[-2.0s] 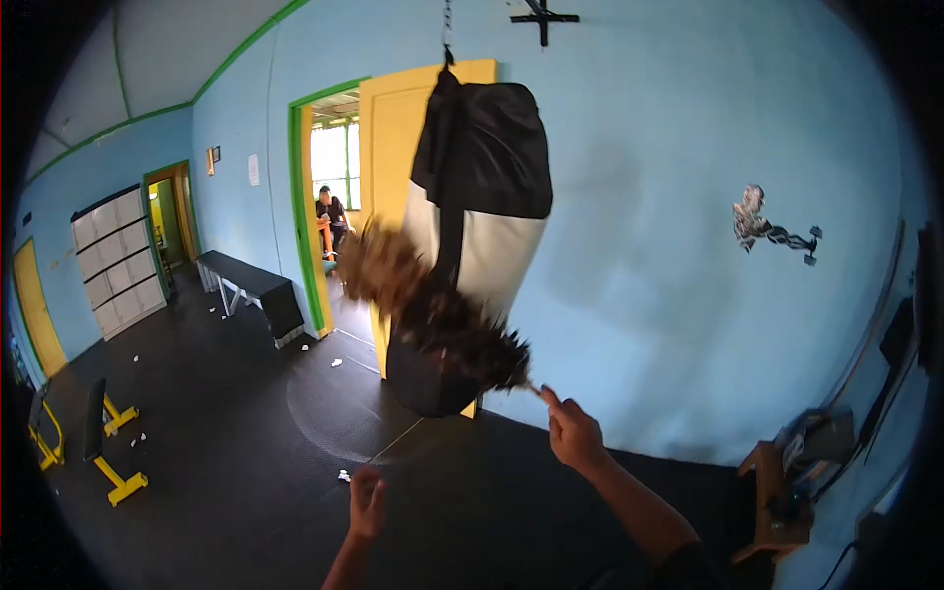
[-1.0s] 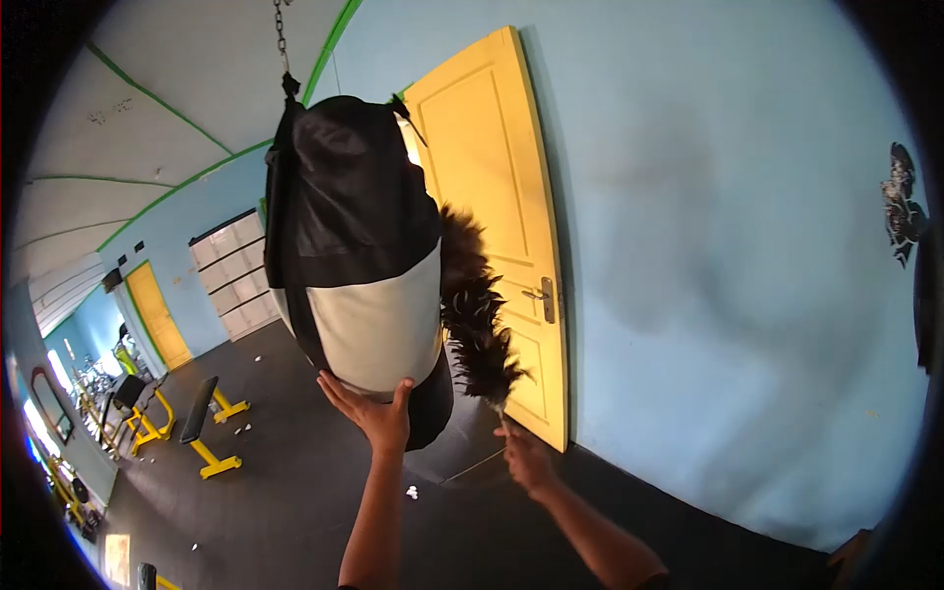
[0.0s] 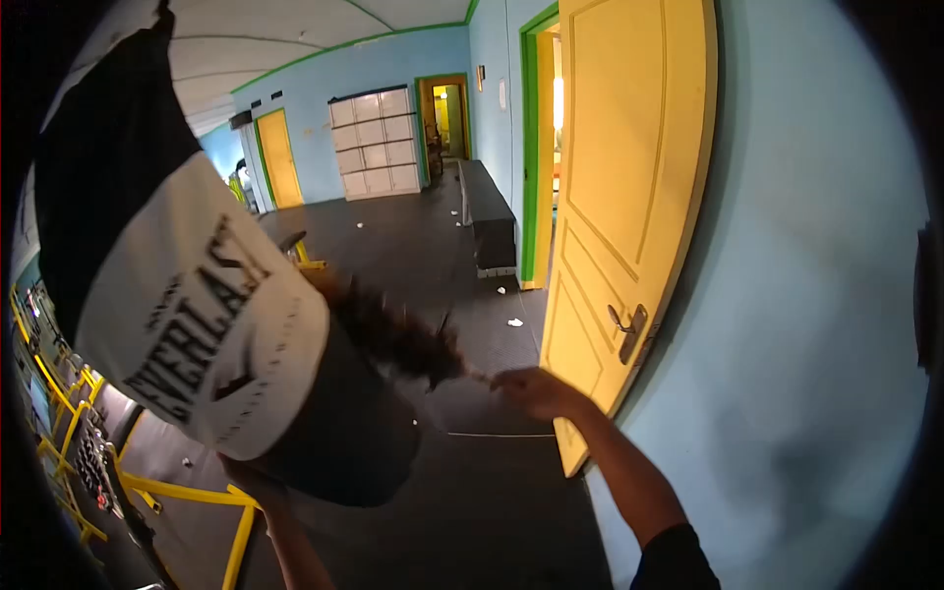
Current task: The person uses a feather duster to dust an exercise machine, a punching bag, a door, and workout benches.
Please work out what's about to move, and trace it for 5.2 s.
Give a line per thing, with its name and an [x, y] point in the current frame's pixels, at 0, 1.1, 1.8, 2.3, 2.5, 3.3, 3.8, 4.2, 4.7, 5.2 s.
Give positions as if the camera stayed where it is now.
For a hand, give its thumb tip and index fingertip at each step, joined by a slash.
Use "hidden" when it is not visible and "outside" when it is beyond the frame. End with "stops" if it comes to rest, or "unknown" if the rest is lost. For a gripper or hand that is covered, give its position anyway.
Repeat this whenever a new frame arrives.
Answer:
brown feather duster: [391, 332] [573, 334] [552, 249] [567, 262] [588, 312] [567, 239] [662, 163] [601, 45] [628, 83] [657, 235]
black and white punching bag: [207, 317] hidden hidden hidden hidden hidden [361, 210] stops
left hand: [219, 446]/[223, 420] [482, 273]/[452, 262] [496, 261]/[480, 250] [540, 239]/[538, 228] [547, 242]/[554, 229] [543, 227]/[551, 211] [555, 191]/[560, 171] [556, 184]/[560, 163] [552, 197]/[560, 177] [549, 205]/[559, 187]
right hand: [504, 383]/[499, 385] [595, 377]/[597, 371] [565, 281]/[568, 280] [564, 300]/[565, 309] [554, 339]/[551, 352] [546, 279]/[545, 291] [611, 220]/[620, 232] [616, 100]/[628, 110] [614, 157]/[621, 165] [609, 260]/[605, 261]

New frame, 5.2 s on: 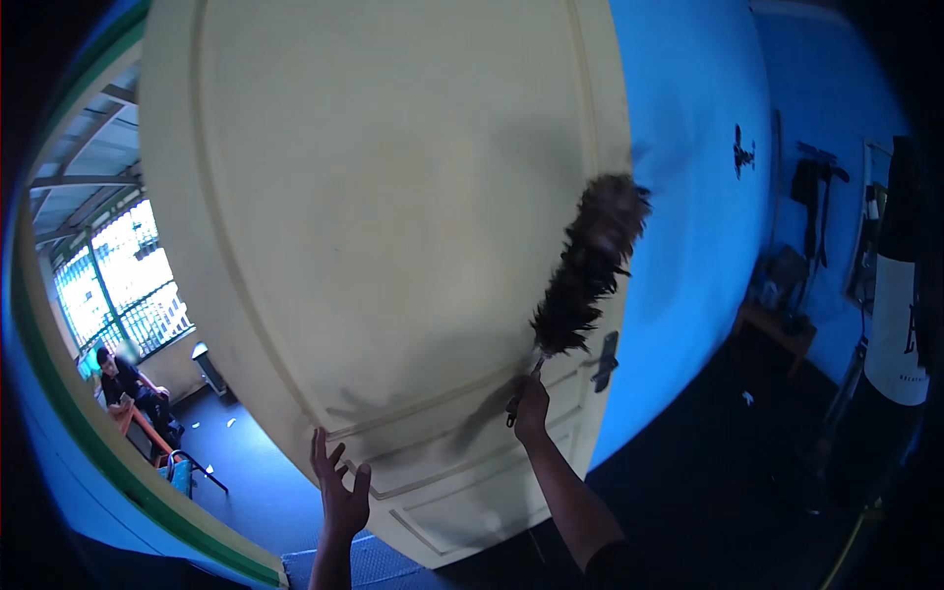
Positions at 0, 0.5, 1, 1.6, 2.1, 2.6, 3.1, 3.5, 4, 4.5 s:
brown feather duster: [584, 274] [618, 299] [586, 387] [532, 446] [544, 463] [570, 441] [539, 490] [442, 541] [520, 503] [531, 523]
left hand: [362, 470]/[320, 432] [435, 470]/[401, 433] [467, 482]/[441, 445] [472, 515]/[486, 505] [501, 543]/[506, 546] [458, 517]/[460, 498] [393, 557]/[388, 537] [365, 563]/[362, 537] [337, 573]/[333, 547] [407, 566]/[403, 546]
right hand: [530, 374]/[516, 387] [572, 376]/[559, 377] [537, 451]/[528, 454] [468, 532]/[470, 520] [488, 562]/[483, 556] [510, 497]/[501, 495] [483, 516]/[477, 515] [393, 549]/[385, 548] [470, 525]/[465, 521] [497, 533]/[494, 530]

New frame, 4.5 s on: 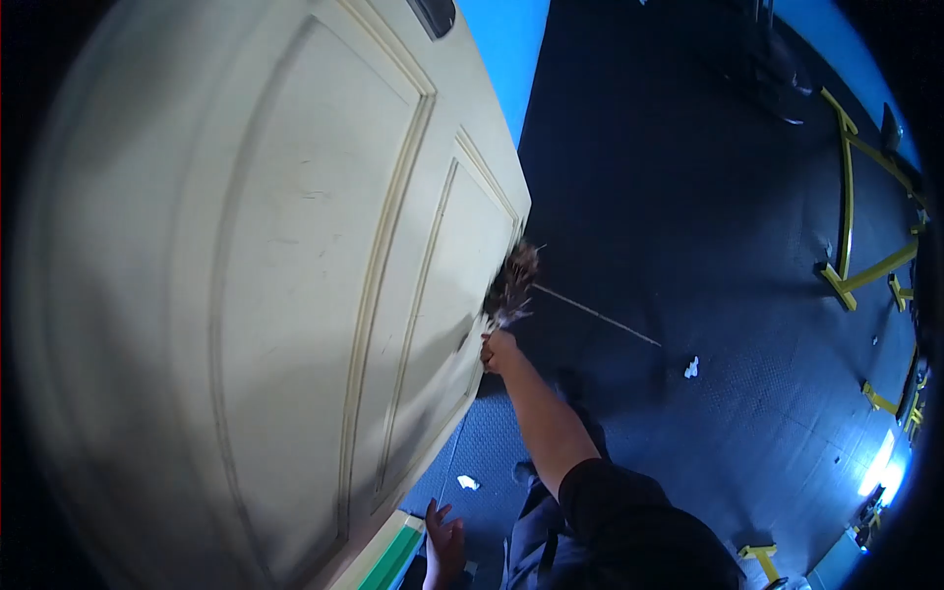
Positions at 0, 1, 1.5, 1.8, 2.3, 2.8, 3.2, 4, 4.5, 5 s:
brown feather duster: [512, 286] [661, 418] [697, 529] [706, 527] [787, 508] [818, 489] [850, 450] [913, 360] hidden hidden
left hand: [461, 524]/[430, 502] [494, 528]/[490, 501] [597, 561]/[595, 551] [627, 539]/[625, 535] [758, 463]/[766, 446] [868, 363]/[866, 356] [883, 359]/[880, 349] [908, 291]/[903, 287] unknown
right hand: [488, 333]/[482, 333] [648, 505]/[647, 507] [655, 579]/[654, 576] [665, 560]/[661, 560] [755, 542]/[746, 543] [797, 509]/[788, 515] [848, 457]/[841, 464] [905, 382]/[902, 385] unknown

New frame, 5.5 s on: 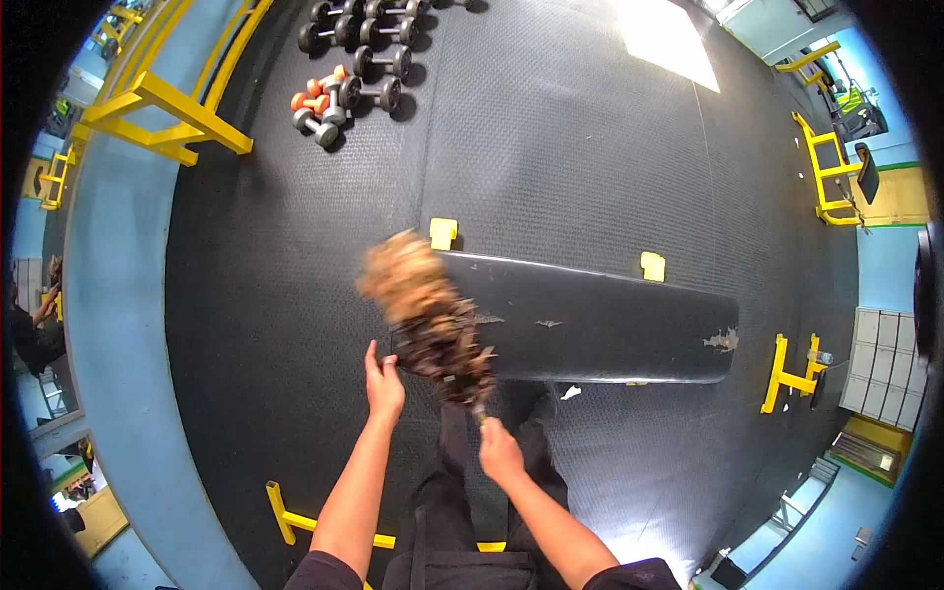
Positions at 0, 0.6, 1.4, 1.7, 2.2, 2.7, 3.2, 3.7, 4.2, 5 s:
brown feather duster: [435, 327] [467, 278] [383, 368] [530, 350] [521, 336] [669, 327] [668, 398] [656, 405] [688, 378] [648, 353]
left hand: [390, 362]/[374, 345] [404, 364]/[389, 341] [361, 380]/[343, 371] [407, 385]/[384, 367] [534, 379]/[505, 353] [641, 392]/[642, 339] [625, 387]/[644, 332] [621, 382]/[652, 333] [709, 381]/[730, 368] [709, 381]/[729, 367]
right hand: [487, 427]/[489, 424] [571, 342]/[578, 345] [482, 406]/[489, 401] [610, 404]/[610, 406] [582, 417]/[581, 417] [682, 400]/[678, 402] [648, 428]/[637, 427] [625, 436]/[616, 433] [662, 407]/[658, 400] [623, 374]/[614, 369]

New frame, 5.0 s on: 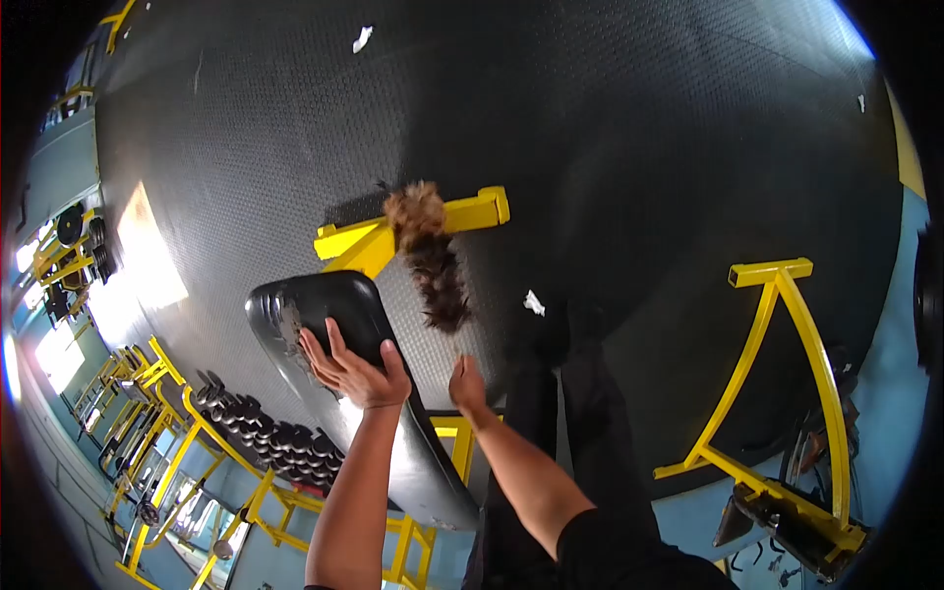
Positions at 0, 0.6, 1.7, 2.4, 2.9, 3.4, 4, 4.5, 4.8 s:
brown feather duster: [431, 263] [339, 248] [307, 228] [451, 249] [441, 307] [495, 289] [458, 447] [478, 493] [473, 482]
left hand: [383, 340]/[328, 319] [300, 340]/[276, 325] [254, 308]/[244, 306] [269, 340]/[242, 341] [416, 392]/[339, 391] [409, 389]/[330, 392] [405, 377]/[322, 375] [454, 509]/[437, 508] [467, 515]/[448, 511]
right hand: [460, 362]/[458, 366] [471, 318]/[476, 316] [327, 182]/[345, 178] [530, 291]/[548, 289] [521, 336]/[520, 336] [533, 337]/[528, 336] [506, 458]/[501, 452] [509, 532]/[507, 529] [496, 525]/[496, 522]

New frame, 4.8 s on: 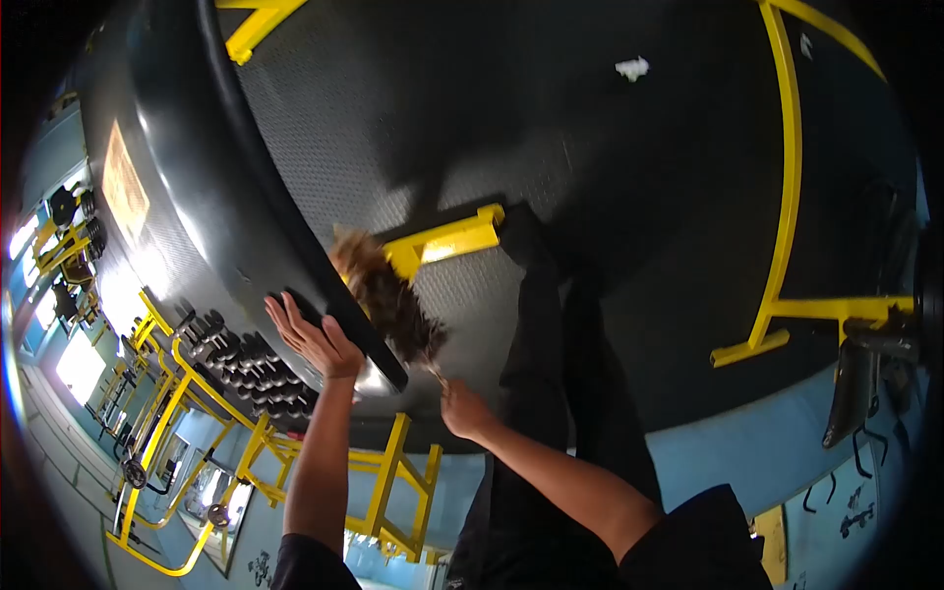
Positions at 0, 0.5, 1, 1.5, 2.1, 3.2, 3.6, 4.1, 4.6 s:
brown feather duster: [388, 301] [456, 280] [448, 279] [446, 242] [480, 310] [349, 331] [368, 318] [351, 329] [403, 393]
left hand: [326, 315]/[286, 293] [324, 316]/[284, 294] [325, 316]/[284, 295] [326, 315]/[284, 296] [330, 321]/[290, 303] [377, 426]/[371, 418] [376, 422]/[372, 412] [363, 418]/[357, 408] [356, 445]/[351, 435]
right hand: [439, 397]/[443, 394] [509, 357]/[512, 358] [519, 339]/[521, 332] [517, 253]/[523, 247] [527, 379]/[531, 374] [401, 388]/[404, 373] [406, 363]/[405, 356] [396, 384]/[393, 367] [444, 453]/[450, 431]

